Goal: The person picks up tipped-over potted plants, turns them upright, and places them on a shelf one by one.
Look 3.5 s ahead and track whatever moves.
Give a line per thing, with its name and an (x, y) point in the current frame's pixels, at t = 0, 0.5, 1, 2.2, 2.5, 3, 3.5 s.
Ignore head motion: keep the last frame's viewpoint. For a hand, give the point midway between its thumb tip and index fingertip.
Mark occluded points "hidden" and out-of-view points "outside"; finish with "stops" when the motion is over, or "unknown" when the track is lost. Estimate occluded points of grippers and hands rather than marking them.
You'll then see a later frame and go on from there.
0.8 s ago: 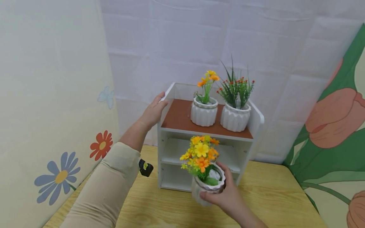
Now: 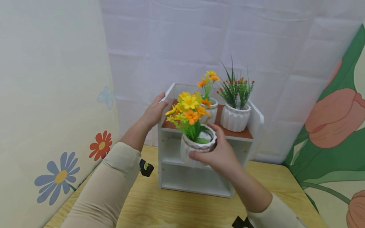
white ribbed pot with bushy yellow and orange flowers: (196, 136) (187, 124) (180, 113) (178, 105) (178, 104) stops
right hand: (192, 137) (184, 124) (177, 110) (173, 103) (172, 102) stops

